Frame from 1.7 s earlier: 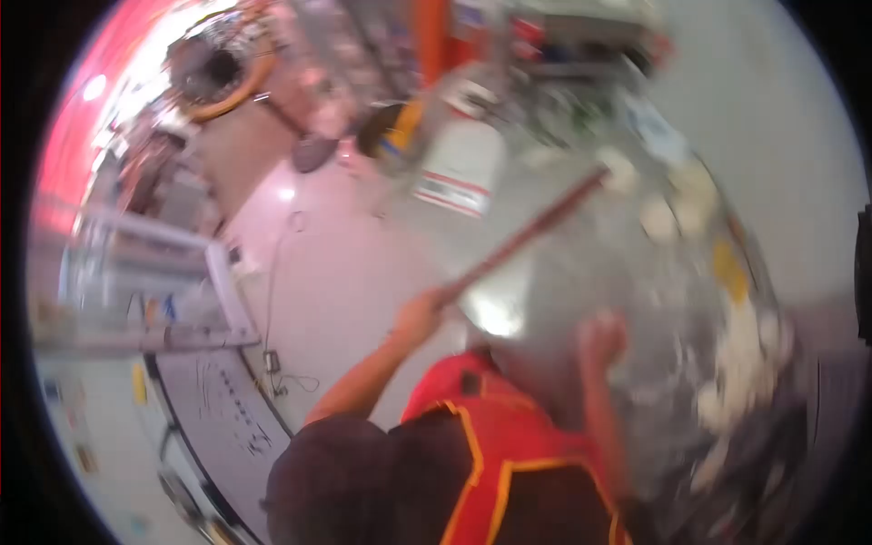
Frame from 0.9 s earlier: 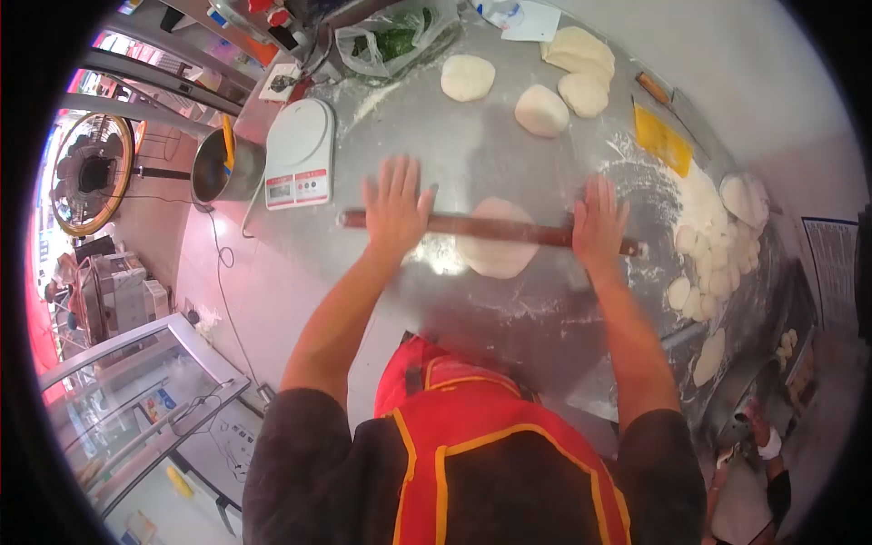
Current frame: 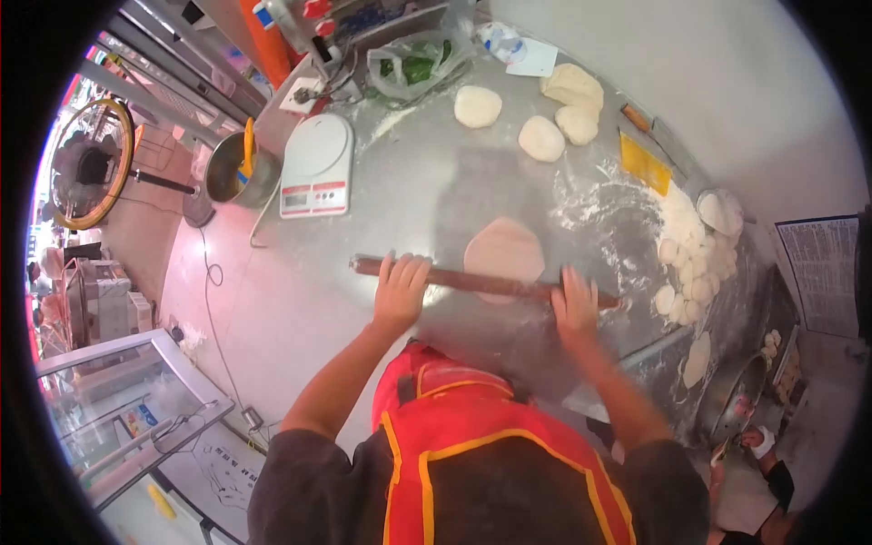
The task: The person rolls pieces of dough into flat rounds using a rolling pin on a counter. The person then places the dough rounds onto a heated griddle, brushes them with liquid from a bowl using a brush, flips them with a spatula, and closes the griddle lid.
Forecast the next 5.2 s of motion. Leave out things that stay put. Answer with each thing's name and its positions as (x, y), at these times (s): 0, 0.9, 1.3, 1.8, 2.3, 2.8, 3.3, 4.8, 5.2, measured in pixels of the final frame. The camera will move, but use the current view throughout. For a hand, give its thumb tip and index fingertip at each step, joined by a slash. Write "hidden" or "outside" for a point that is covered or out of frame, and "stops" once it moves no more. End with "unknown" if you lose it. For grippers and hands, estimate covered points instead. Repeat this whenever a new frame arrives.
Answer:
long wooden rolling pin: (488, 283) (501, 261) (503, 290) (507, 246) (485, 315) (491, 295) (504, 280) (453, 282) (447, 284)
dough round: (504, 260) (510, 264) (511, 263) (516, 241) (471, 274) (504, 281) (513, 259) (497, 252) (485, 242)
left hand: (425, 287)/(427, 262) (464, 227)/(453, 192) (445, 298)/(433, 253) (465, 223)/(454, 184) (429, 325)/(438, 312) (452, 288)/(444, 252) (453, 279)/(442, 237) (397, 381)/(379, 379) (385, 378)/(371, 377)
right hand: (552, 297)/(569, 268) (579, 252)/(594, 229) (561, 324)/(579, 296) (570, 264)/(589, 238) (430, 258)/(426, 249) (558, 304)/(574, 281) (555, 304)/(576, 278) (456, 227)/(456, 194) (462, 243)/(452, 210)

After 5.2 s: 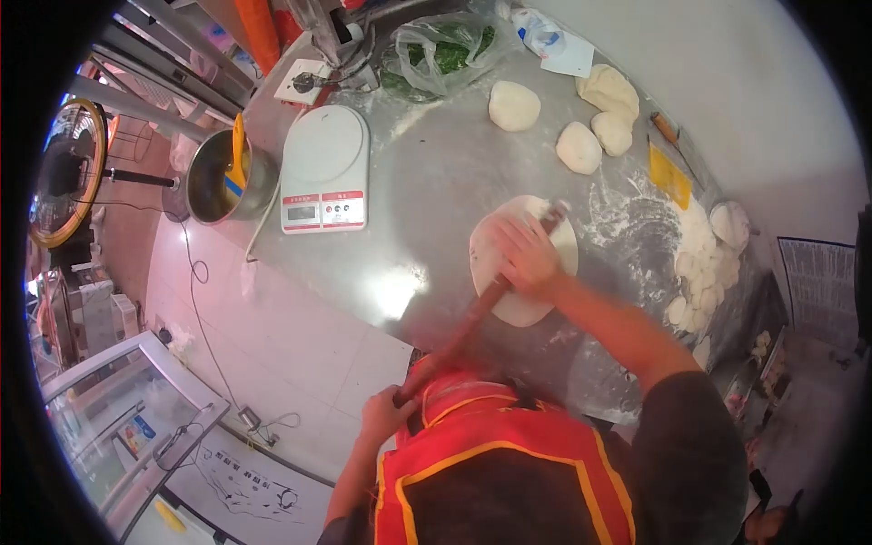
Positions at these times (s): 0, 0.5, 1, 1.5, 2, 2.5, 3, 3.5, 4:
long wooden rolling pin: (482, 305) (483, 298) (547, 326) (415, 282) (519, 251) (512, 280) (498, 322) (466, 279) (537, 323)
left hand: (414, 402)/(397, 399) (434, 398)/(414, 400) (500, 409)/(480, 407) (385, 357)/(371, 360) (483, 228)/(479, 190) (468, 255)/(464, 217) (430, 373)/(424, 361) (421, 376)/(409, 366) (493, 403)/(477, 393)
right hand: (501, 263)/(492, 227) (504, 258)/(493, 229) (586, 322)/(588, 294) (408, 209)/(404, 170) (608, 268)/(626, 245) (587, 320)/(608, 291) (578, 314)/(584, 288) (482, 239)/(472, 211) (574, 317)/(577, 289)

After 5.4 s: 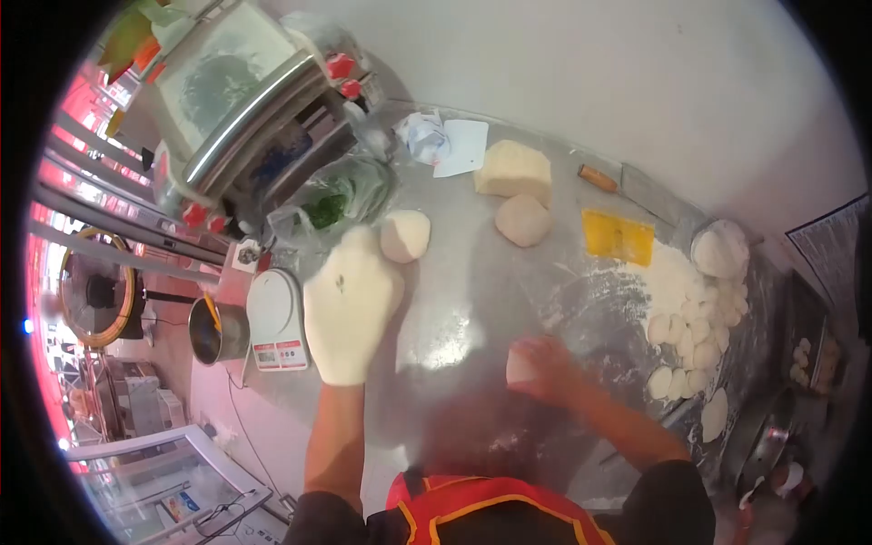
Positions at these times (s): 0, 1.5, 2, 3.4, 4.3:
long wooden rolling pin: hidden (337, 335) (337, 335) (375, 401) (491, 376)
dough round: (350, 302) (510, 181) stops
dough round with green flecks: (527, 367) (509, 387) (467, 371) hidden (494, 400)
left hand: (375, 270)/(372, 254) (511, 386)/(506, 359) (472, 366)/(465, 346) (360, 485)/(353, 475) (455, 382)/(434, 352)
right hand: (521, 364)/(520, 335) (598, 359)/(618, 335) (540, 424)/(550, 395) (461, 436)/(460, 415) (565, 391)/(579, 369)

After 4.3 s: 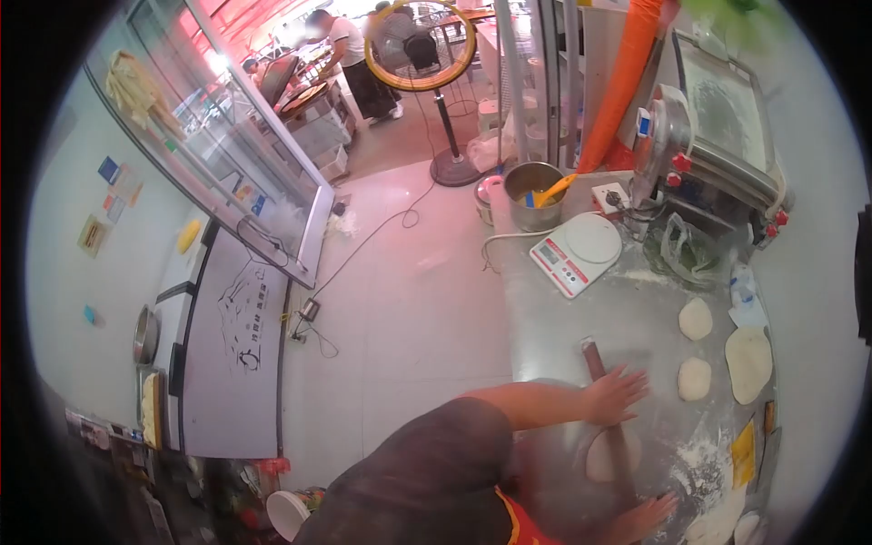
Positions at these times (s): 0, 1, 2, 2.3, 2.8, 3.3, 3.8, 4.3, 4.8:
long wooden rolling pin: (616, 443) (594, 445) (592, 439) (618, 425) (568, 454) (595, 439) (586, 445) (561, 450) (622, 410)
dough round with green flecks: (613, 455) (614, 452) (610, 444) (628, 434) (588, 433) (618, 446) (624, 443) (596, 435) (627, 438)
left hand: (632, 417)/(647, 389) (569, 429)/(582, 420) (610, 404)/(628, 375) (644, 381)/(659, 350) (542, 421)/(559, 417) (604, 405)/(618, 376) (563, 411)/(587, 399) (534, 421)/(557, 412) (654, 364)/(665, 333)
right hand: (650, 496)/(672, 492) (627, 487)/(649, 480) (646, 484)/(670, 477) (674, 465)/(697, 457) (594, 406)/(600, 401) (647, 477)/(670, 467) (616, 488)/(642, 480) (620, 431)/(627, 435) (694, 438)/(715, 430)

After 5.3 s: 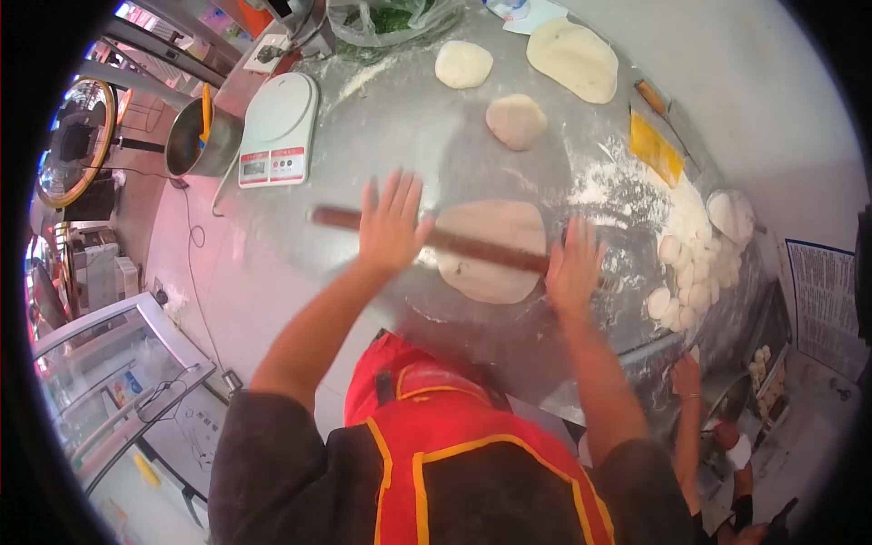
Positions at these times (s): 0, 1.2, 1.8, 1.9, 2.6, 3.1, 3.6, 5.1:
long wooden rolling pin: (463, 245) (416, 290) (450, 295) (472, 307) (455, 302) (409, 233) (449, 349) (460, 359)
dough round with green flecks: (490, 251) (471, 246) (477, 244) (484, 246) (483, 244) (482, 231) (490, 291) (483, 273)
left hand: (430, 219)/(415, 180) (357, 370)/(343, 365) (391, 378)/(372, 377) (410, 388)/(391, 384) (386, 375)/(369, 366) (339, 339)/(325, 343) (375, 376)/(368, 368) (376, 371)/(371, 365)
right hand: (555, 246)/(576, 218) (450, 242)/(442, 208) (444, 234)/(442, 197) (485, 262)/(489, 224) (486, 256)/(477, 224) (513, 229)/(529, 224) (524, 318)/(532, 287) (541, 352)/(541, 329)

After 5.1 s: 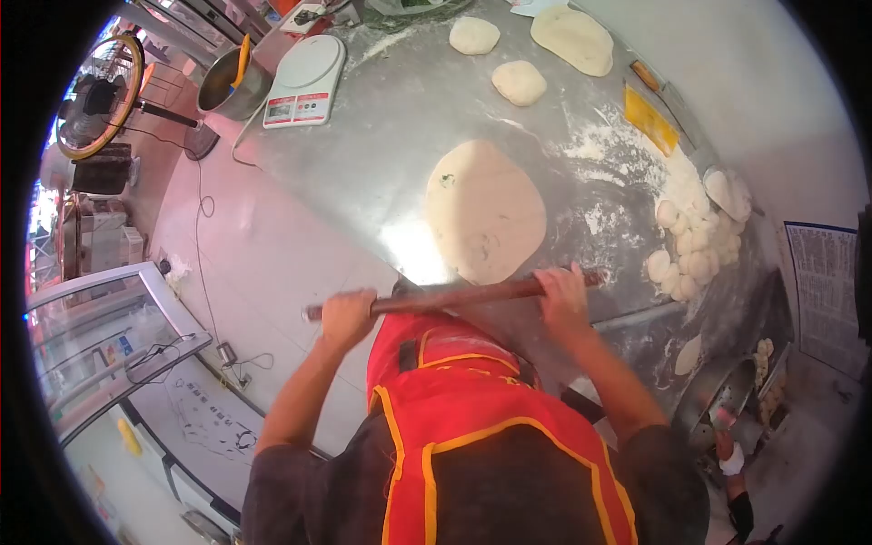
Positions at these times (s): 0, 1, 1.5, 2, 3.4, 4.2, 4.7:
long wooden rolling pin: (458, 297) (465, 223) (504, 254) (507, 256) (630, 296) (565, 254) (529, 248)
dough round with green flecks: (485, 213) (483, 202) (478, 209) (481, 208) (559, 108) (520, 202) (506, 194)
left hand: (371, 307)/(367, 300) (410, 170)/(408, 139) (505, 236)/(522, 199) (493, 227)/(508, 189) (567, 162)/(578, 144) (474, 202)/(467, 194) (559, 231)/(571, 197)
right hand: (540, 298)/(541, 269) (544, 263)/(562, 236) (532, 360)/(549, 341) (526, 356)/(544, 337) (586, 347)/(589, 350) (546, 334)/(558, 331) (522, 352)/(540, 342)

